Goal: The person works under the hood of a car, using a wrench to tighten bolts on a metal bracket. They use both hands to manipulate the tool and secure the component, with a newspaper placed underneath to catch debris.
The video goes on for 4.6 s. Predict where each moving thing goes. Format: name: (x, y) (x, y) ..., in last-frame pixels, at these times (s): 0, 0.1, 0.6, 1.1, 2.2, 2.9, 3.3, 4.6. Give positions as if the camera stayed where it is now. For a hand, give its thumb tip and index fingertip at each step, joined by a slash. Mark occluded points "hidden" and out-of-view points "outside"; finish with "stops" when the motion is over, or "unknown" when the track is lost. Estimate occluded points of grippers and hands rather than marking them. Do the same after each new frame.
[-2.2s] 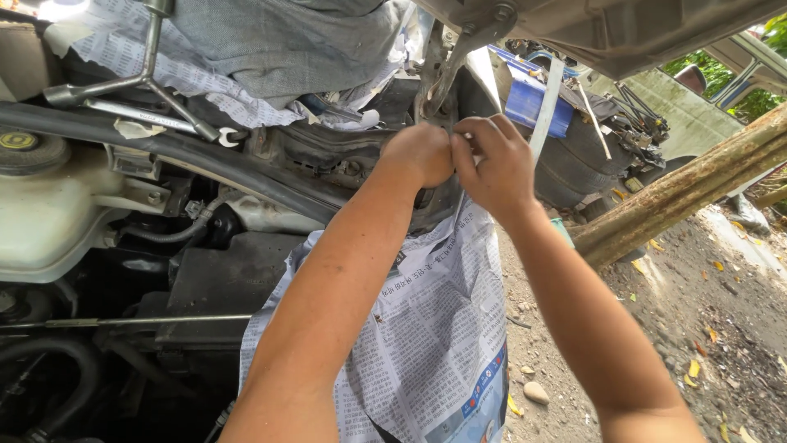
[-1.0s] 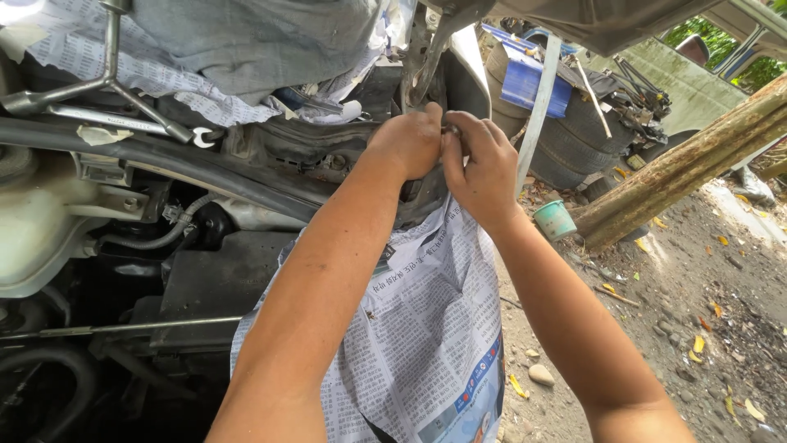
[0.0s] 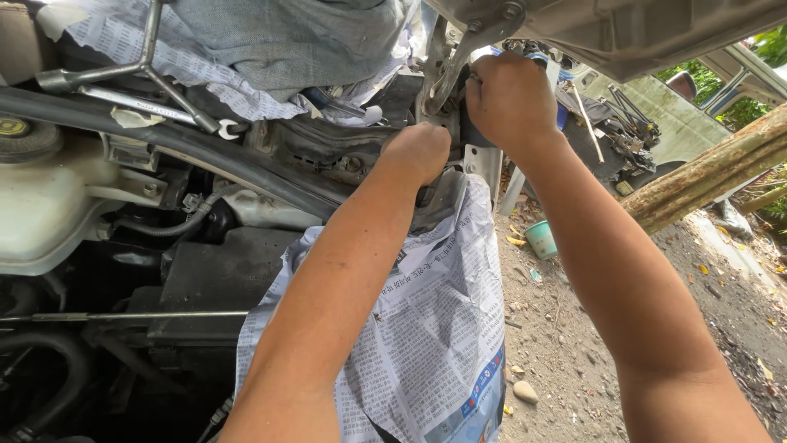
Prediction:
slim metal wrench: (473, 78) (471, 74) (469, 86) hidden (470, 73) (461, 96) (459, 81) (486, 90)
right hand: (472, 82)/(478, 78) (469, 79)/(478, 76) (470, 96)/(473, 86) (467, 148)/(464, 136) (474, 82)/(482, 79) (456, 101)/(464, 96) (455, 88)/(461, 81) (500, 90)/(504, 79)

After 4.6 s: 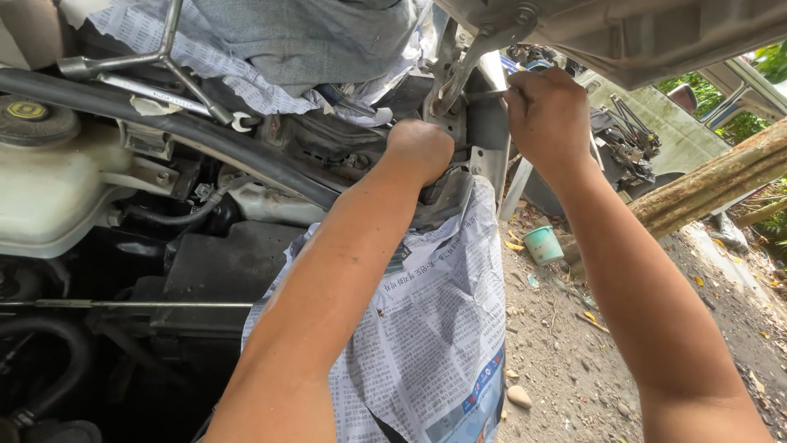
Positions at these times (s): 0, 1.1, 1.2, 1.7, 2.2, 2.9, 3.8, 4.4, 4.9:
slim metal wrench: (494, 95) (481, 122) (483, 120) (477, 128) (478, 92) (457, 97) (458, 97) (459, 97) (472, 108)
right hand: (508, 95)/(512, 85) (497, 141)/(496, 135) (498, 135)/(498, 131) (496, 125)/(492, 110) (489, 86)/(507, 90) (461, 97)/(479, 95) (456, 94)/(473, 88) (463, 93)/(482, 93) (446, 102)/(466, 102)

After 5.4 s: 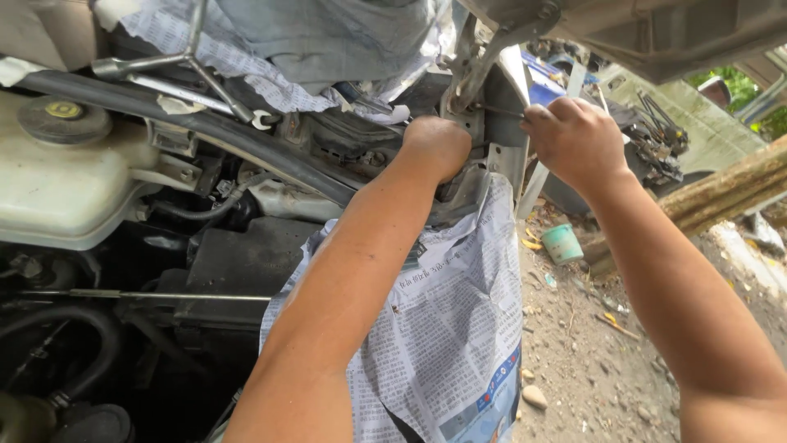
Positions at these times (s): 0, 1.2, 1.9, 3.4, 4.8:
slim metal wrench: (509, 113) (504, 102) (488, 111) stops
right hand: (521, 128)/(528, 121) (496, 97)/(505, 92) (478, 103)/(480, 95) stops

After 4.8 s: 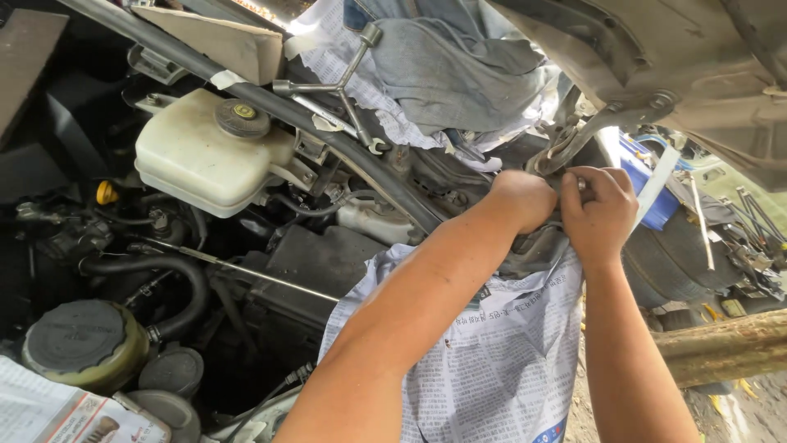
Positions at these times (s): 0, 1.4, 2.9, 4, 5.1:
slim metal wrench: (580, 186) (576, 185) (585, 154) (588, 183) (583, 168)
right hand: (568, 175)/(572, 171) (566, 174)/(571, 169) (588, 144)/(601, 149) (591, 195)/(596, 184) (599, 171)/(597, 165)

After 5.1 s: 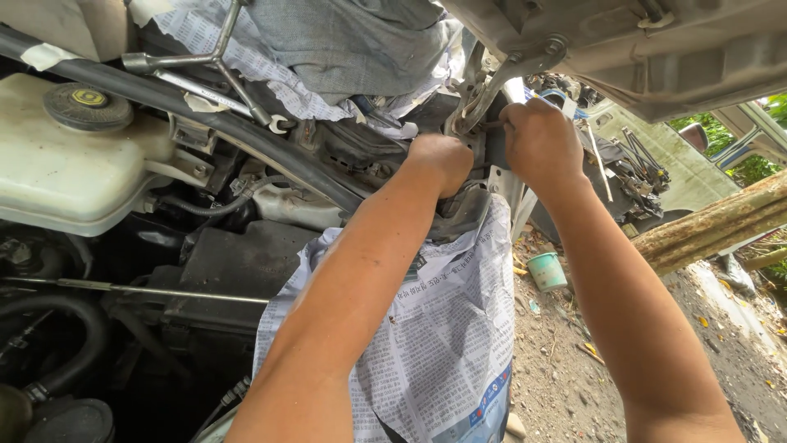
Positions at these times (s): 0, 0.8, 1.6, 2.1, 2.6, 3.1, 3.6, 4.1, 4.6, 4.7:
slim metal wrench: (494, 124) (506, 154) (489, 123) (472, 141) (504, 138) (501, 115) (486, 117) (498, 133) (509, 143) (512, 147)
right hand: (509, 125)/(506, 120) (524, 158)/(523, 152) (500, 121)/(512, 121) (489, 148)/(492, 144) (526, 139)/(527, 131) (517, 115)/(511, 100) (503, 126)/(492, 113) (515, 154)/(511, 144) (532, 131)/(532, 123) (539, 120)/(540, 106)

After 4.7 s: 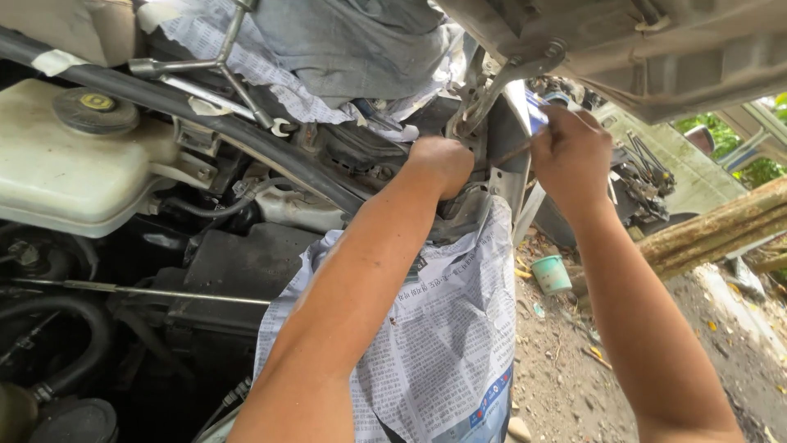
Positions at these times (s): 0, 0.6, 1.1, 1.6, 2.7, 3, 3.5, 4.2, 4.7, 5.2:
slim metal wrench: (514, 153) (493, 124) (516, 143) (502, 125) (506, 144) (507, 125) (490, 116) (514, 148) (519, 184) (526, 189)
left hand: (446, 181)/(455, 179) (445, 177)/(453, 175) (444, 177)/(452, 175) (445, 179)/(452, 179) (439, 180)/(448, 177) (441, 180)/(448, 178) (445, 176)/(452, 174) (444, 175)/(451, 174) (489, 183)/(482, 172) (473, 175)/(479, 165)
right hand: (542, 126)/(542, 112) (499, 125)/(499, 109) (530, 159)/(529, 149) (519, 127)/(527, 125) (525, 160)/(527, 152) (527, 131)/(534, 127) (498, 117)/(508, 109) (529, 163)/(537, 159) (517, 181)/(527, 178) (520, 185)/(526, 177)

